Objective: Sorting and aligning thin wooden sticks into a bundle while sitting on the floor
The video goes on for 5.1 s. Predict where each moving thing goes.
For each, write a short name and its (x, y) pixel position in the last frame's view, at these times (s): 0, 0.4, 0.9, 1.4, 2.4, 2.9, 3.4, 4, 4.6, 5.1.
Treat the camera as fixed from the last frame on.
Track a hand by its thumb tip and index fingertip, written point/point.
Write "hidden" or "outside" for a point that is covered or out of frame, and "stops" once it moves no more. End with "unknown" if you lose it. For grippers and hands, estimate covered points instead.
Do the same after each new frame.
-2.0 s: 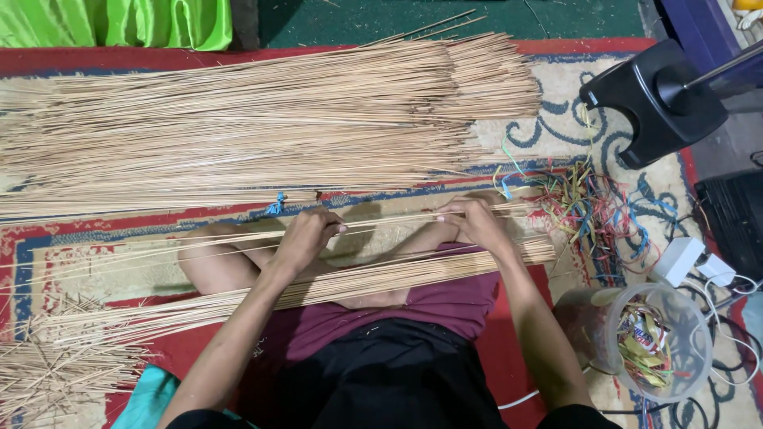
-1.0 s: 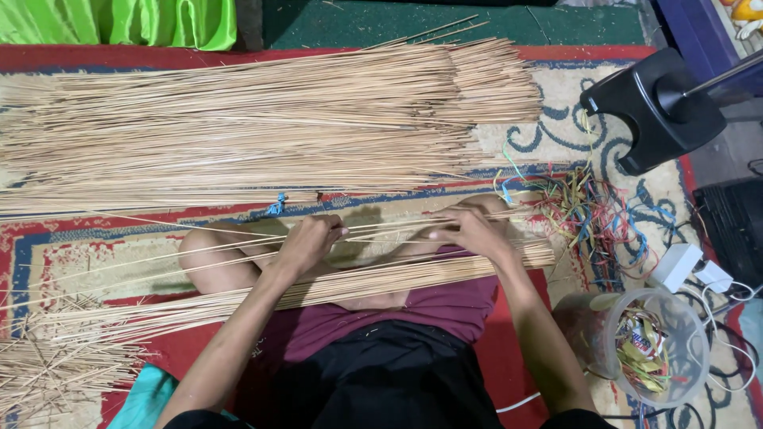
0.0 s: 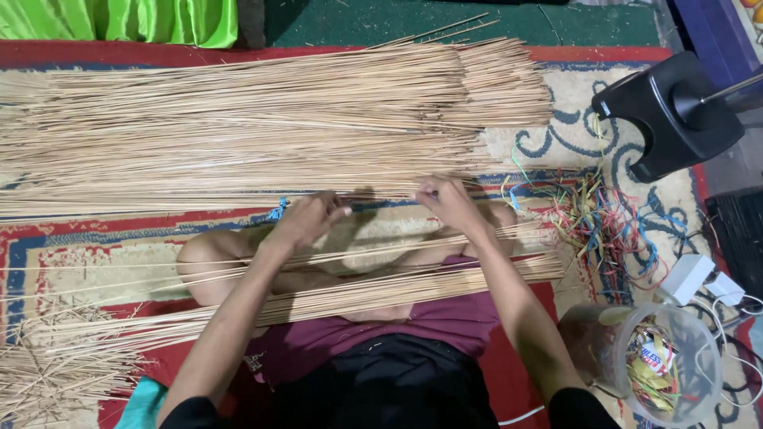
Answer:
long thin wooden stick: hidden hidden (296, 125) (486, 171) (565, 242) (568, 260) (573, 257) (592, 271) (572, 282) (592, 275)
left hand: (344, 217)/(338, 215) (311, 153)/(307, 149) (289, 121)/(298, 132) (326, 154)/(347, 162) (347, 234)/(372, 233) (346, 259)/(358, 255) (337, 282)/(347, 277) (370, 274)/(385, 270) (382, 280)/(391, 272) (408, 277)/(406, 276)
right hand: (414, 197)/(413, 189) (387, 132)/(384, 126) (439, 130)/(433, 133) (522, 166)/(532, 146) (495, 219)/(476, 225) (496, 247)/(482, 252) (483, 251)/(468, 260) (454, 277)/(455, 262) (442, 277)/(419, 274) (474, 265)/(458, 267)

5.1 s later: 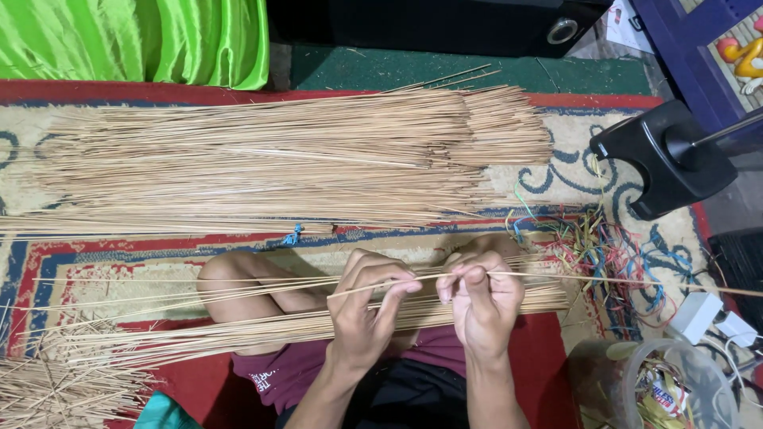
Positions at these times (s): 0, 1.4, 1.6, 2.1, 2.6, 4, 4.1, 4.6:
long thin wooden stick: (578, 278) (449, 264) (445, 267) (431, 263) (424, 261) (414, 261) (413, 257) (389, 247)
left hand: (412, 279)/(411, 277) (383, 262)/(384, 260) (389, 264)/(389, 262) (380, 259)/(383, 257) (344, 260)/(349, 259) (378, 262)/(385, 252) (389, 267)/(389, 246) (367, 248)/(372, 243)
right hand: (473, 272)/(458, 275) (457, 260)/(457, 231) (446, 263)/(449, 240) (451, 260)/(444, 240) (464, 257)/(450, 258) (458, 256)/(447, 249) (459, 252)/(450, 246) (465, 249)/(464, 233)

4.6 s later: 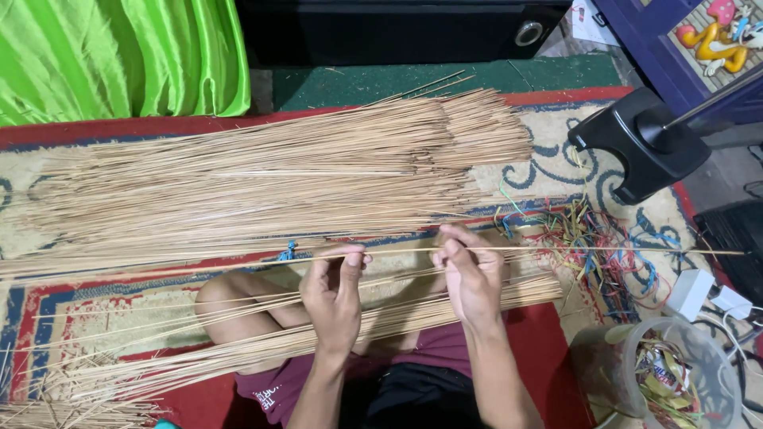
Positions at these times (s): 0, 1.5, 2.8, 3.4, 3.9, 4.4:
long thin wooden stick: (376, 251) (277, 254) (249, 272) (237, 271) (237, 285) (235, 292)
left hand: (353, 255)/(358, 250) (356, 244)/(363, 244) (370, 244)/(380, 244) (355, 254)/(363, 251) (351, 261)/(359, 259) (333, 268)/(343, 267)
right hand: (449, 247)/(447, 232) (427, 241)/(414, 231) (422, 251)/(413, 257) (452, 250)/(437, 250) (437, 247)/(429, 261) (459, 246)/(430, 260)

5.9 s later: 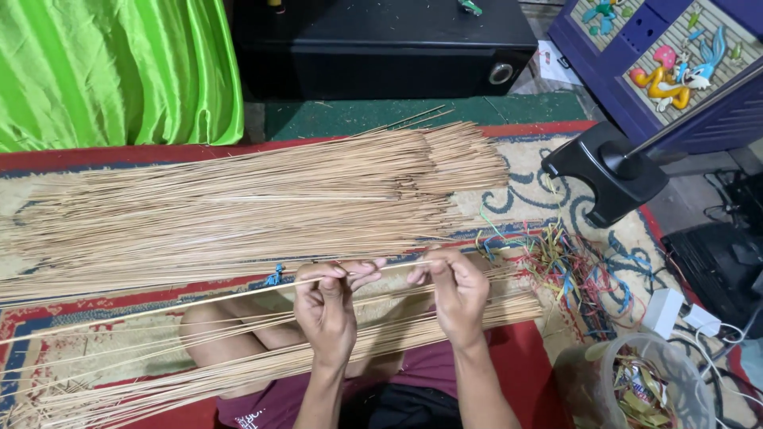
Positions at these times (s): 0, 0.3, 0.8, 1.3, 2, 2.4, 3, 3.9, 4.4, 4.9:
long thin wooden stick: (215, 299) (202, 298) (200, 306) (206, 327) (208, 272) (219, 260) (207, 273) (223, 270) (221, 301) (238, 254)
left hand: (329, 278)/(338, 274) (313, 275)/(324, 270) (321, 278)/(331, 273) (332, 279)/(346, 275) (330, 256)/(342, 252) (349, 249)/(367, 247) (337, 254)/(353, 252) (363, 248)/(375, 249) (367, 255)/(381, 257) (364, 241)/(371, 243)
right hand: (432, 262)/(421, 263) (412, 276)/(406, 252) (422, 258)/(418, 254) (424, 246)/(413, 256) (447, 245)/(423, 232) (443, 246)/(428, 248) (404, 262)/(415, 255) (436, 242)/(422, 256) (429, 251)/(420, 257) (435, 235)/(416, 256)

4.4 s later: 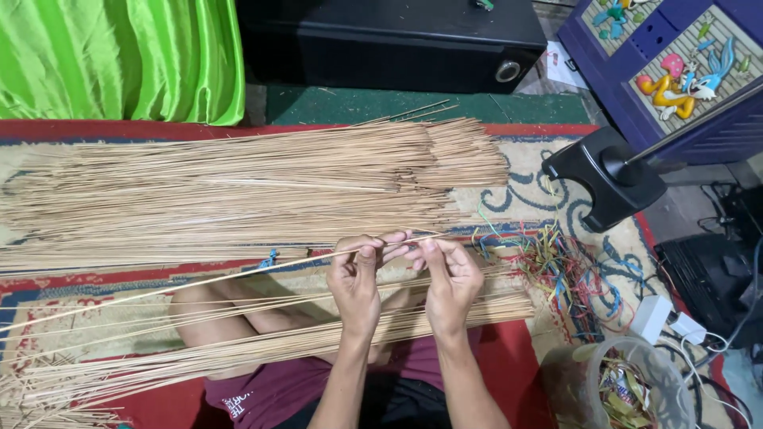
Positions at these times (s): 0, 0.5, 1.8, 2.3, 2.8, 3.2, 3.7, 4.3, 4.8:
long thin wooden stick: (215, 280) (234, 234) (229, 232) (215, 243) (203, 225) (240, 260) (262, 294) hidden hidden
left hand: (366, 242)/(379, 244) (362, 228)/(370, 231) (356, 234)/(358, 231) (353, 228)/(367, 230) (327, 232)/(347, 232) (387, 286)/(384, 250) (325, 287)/(319, 287) (312, 304)/(314, 292) (333, 290)/(313, 281)
right hand: (428, 241)/(418, 247) (435, 226)/(414, 246) (419, 250)/(410, 237) (451, 228)/(442, 228) (425, 242)/(429, 243) (438, 251)/(453, 258) (448, 265)/(441, 269) (431, 283)/(429, 275) (424, 249)/(420, 242)

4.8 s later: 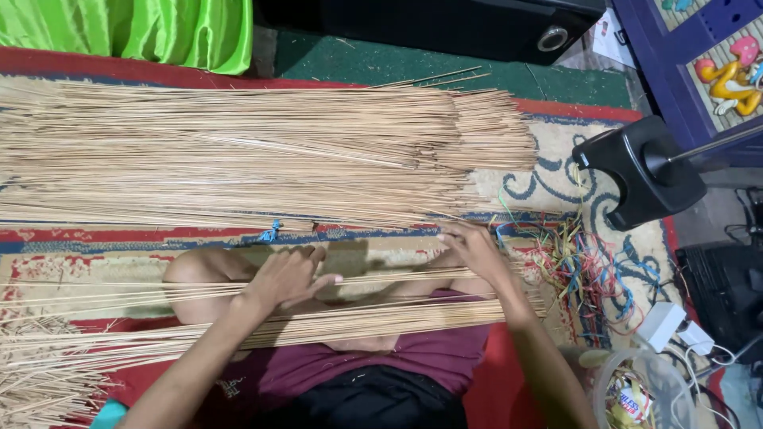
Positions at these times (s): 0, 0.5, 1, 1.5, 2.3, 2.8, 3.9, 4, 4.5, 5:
long thin wooden stick: hidden (287, 149) (282, 146) (397, 195) (579, 268) (587, 293) (580, 300) (574, 298) (553, 293) (530, 285)
left hand: (339, 279)/(317, 264) (314, 194)/(314, 189) (279, 139)/(296, 149) (308, 181)/(328, 181) (363, 246)/(389, 247) (352, 274)/(377, 268) (375, 287)/(394, 286) (380, 284)/(400, 285) (406, 283)/(418, 278) (369, 270)/(391, 270)
right hand: (440, 240)/(436, 231) (376, 159)/(372, 156) (430, 171)/(427, 170) (556, 210)/(570, 215) (494, 244)/(478, 250) (468, 267)/(454, 274) (457, 283)/(443, 286) (459, 284)/(443, 286) (422, 272)/(424, 242) (443, 258)/(436, 232)

